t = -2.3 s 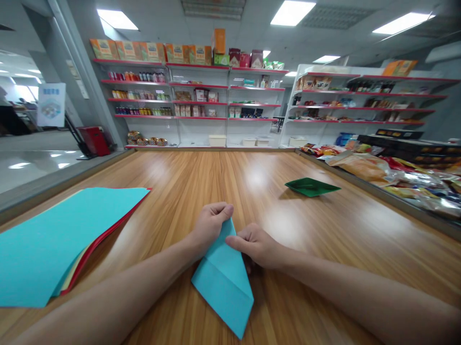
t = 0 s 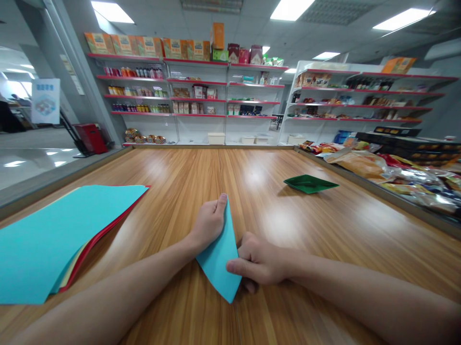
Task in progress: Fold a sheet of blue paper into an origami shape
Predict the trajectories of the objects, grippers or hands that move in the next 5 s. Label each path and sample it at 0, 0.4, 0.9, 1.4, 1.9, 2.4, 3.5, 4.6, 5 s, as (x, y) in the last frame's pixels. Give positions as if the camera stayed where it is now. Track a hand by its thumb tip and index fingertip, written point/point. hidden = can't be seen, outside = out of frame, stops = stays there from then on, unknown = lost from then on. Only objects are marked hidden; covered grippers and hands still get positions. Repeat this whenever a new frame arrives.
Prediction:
folded blue origami paper: (222, 253) (220, 253) (221, 254) (223, 265) (222, 268) (222, 270) (229, 255) (226, 252) (226, 251)
left hand: (228, 194)/(216, 215) (229, 195)/(216, 215) (230, 194)/(216, 215) (240, 204)/(226, 225) (244, 208)/(230, 230) (243, 210)/(229, 230) (235, 202)/(225, 222) (230, 198)/(221, 219) (230, 197)/(221, 218)
right hand: (228, 269)/(249, 294) (228, 282)/(247, 294) (225, 253)/(249, 278) (230, 250)/(249, 278) (231, 241)/(241, 271) (233, 245)/(246, 276) (234, 228)/(246, 254) (226, 269)/(246, 285) (225, 272)/(247, 293)

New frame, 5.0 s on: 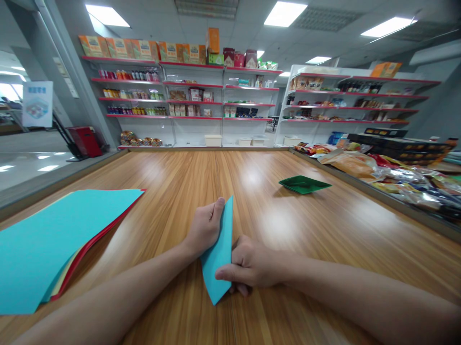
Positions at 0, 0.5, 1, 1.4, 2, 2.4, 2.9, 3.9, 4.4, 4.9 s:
folded blue origami paper: (219, 254) (219, 255) (219, 253) (219, 253) (222, 260) (214, 263) (216, 264) (214, 272) (221, 271) (222, 270)
left hand: (223, 200)/(214, 221) (225, 201)/(215, 223) (222, 198)/(214, 220) (223, 199)/(213, 221) (229, 205)/(219, 226) (233, 209)/(220, 230) (235, 210)/(224, 234) (240, 221)/(237, 246) (239, 218)/(235, 243) (236, 215)/(232, 241)
right hand: (217, 275)/(240, 294) (217, 288)/(235, 299) (219, 287)/(235, 297) (219, 289)/(250, 284) (225, 241)/(241, 264) (222, 252)/(239, 276) (227, 238)/(240, 270) (239, 219)/(248, 251) (240, 208)/(248, 233) (242, 204)/(254, 233)

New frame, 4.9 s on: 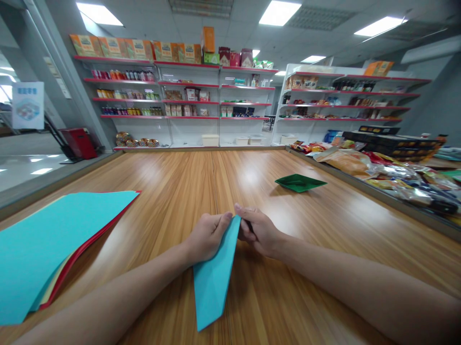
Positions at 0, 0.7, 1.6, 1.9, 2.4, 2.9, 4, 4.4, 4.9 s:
folded blue origami paper: (217, 270) (217, 269) (214, 266) (213, 267) (213, 267) (214, 261) (214, 259) (214, 266) (216, 271)
left hand: (231, 214)/(228, 240) (229, 213)/(223, 239) (226, 209)/(216, 233) (223, 208)/(214, 231) (224, 209)/(215, 233) (220, 204)/(211, 228) (220, 202)/(211, 226) (228, 208)/(217, 231) (231, 213)/(224, 238)
right hand: (237, 203)/(250, 232) (228, 229)/(238, 258) (220, 246)/(240, 275) (216, 258)/(235, 283) (215, 271)/(232, 293) (214, 278)/(233, 302) (214, 276)/(231, 296) (220, 257)/(231, 280) (227, 231)/(238, 254)

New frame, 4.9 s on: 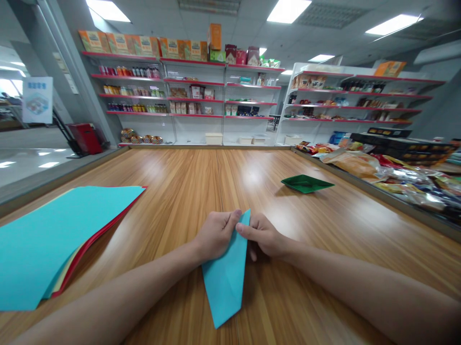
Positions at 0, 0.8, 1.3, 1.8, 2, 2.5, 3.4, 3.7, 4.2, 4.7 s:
folded blue origami paper: (226, 268) (226, 270) (226, 269) (225, 271) (225, 271) (226, 270) (222, 265) (225, 262) (227, 251) (225, 247)
left hand: (241, 211)/(233, 236) (247, 215)/(246, 242) (246, 214)/(249, 239) (247, 217)/(245, 242) (248, 218)/(242, 243) (246, 216)/(238, 239) (236, 207)/(224, 229) (234, 204)/(223, 225) (223, 197)/(216, 220) (221, 194)/(214, 216)
right hand: (238, 229)/(248, 253) (246, 211)/(253, 241) (246, 206)/(253, 235) (244, 211)/(258, 239) (244, 210)/(257, 240) (243, 215)/(259, 248) (230, 245)/(250, 283) (231, 240)/(248, 280) (229, 240)/(251, 276) (233, 247)/(246, 287)

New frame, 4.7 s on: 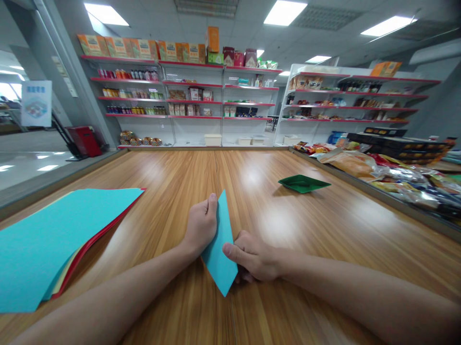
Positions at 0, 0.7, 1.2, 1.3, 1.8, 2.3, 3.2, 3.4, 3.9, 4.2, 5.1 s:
folded blue origami paper: (220, 246) (217, 239) (216, 233) (215, 232) (217, 234) (220, 245) (220, 245) (219, 241) (225, 257) (228, 268) (226, 268)
left hand: (216, 195)/(209, 217) (209, 191)/(204, 213) (204, 189)/(200, 211) (203, 189)/(199, 211) (206, 190)/(201, 211) (218, 195)/(210, 217) (218, 196)/(211, 218) (214, 194)/(209, 216) (222, 200)/(217, 222) (235, 210)/(236, 234) (239, 212)/(240, 237)
right hand: (226, 246)/(239, 284) (223, 251)/(244, 285) (220, 242)/(234, 277) (221, 241)/(235, 278) (220, 248)/(238, 277) (222, 261)/(247, 279) (221, 247)/(242, 269) (223, 246)/(244, 273) (227, 231)/(244, 261) (234, 213)/(244, 240) (241, 206)/(250, 237)

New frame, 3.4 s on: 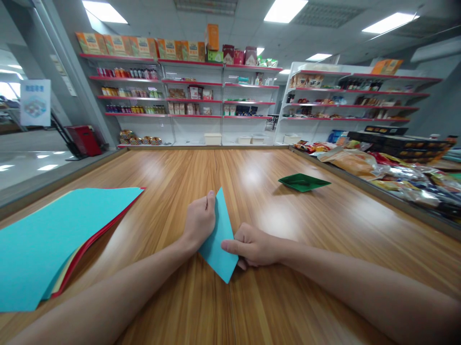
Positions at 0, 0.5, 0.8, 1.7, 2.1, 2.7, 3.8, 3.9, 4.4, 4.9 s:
folded blue origami paper: (219, 240) (224, 256) (228, 267) (226, 267) (225, 261) (222, 254) (215, 240) (215, 240) (216, 236) (219, 233)
left hand: (213, 192)/(209, 215) (222, 198)/(217, 221) (234, 208)/(236, 232) (239, 210)/(240, 236) (230, 204)/(226, 228) (221, 198)/(215, 221) (211, 191)/(204, 213) (210, 191)/(204, 213) (207, 189)/(202, 210) (221, 194)/(212, 211)
right hand: (223, 245)/(244, 272) (226, 229)/(244, 259) (234, 211)/(244, 239) (241, 205)/(250, 235) (233, 213)/(242, 246) (223, 232)/(240, 266) (216, 252)/(239, 277) (216, 253)/(238, 276) (217, 250)/(237, 282) (222, 232)/(238, 262)

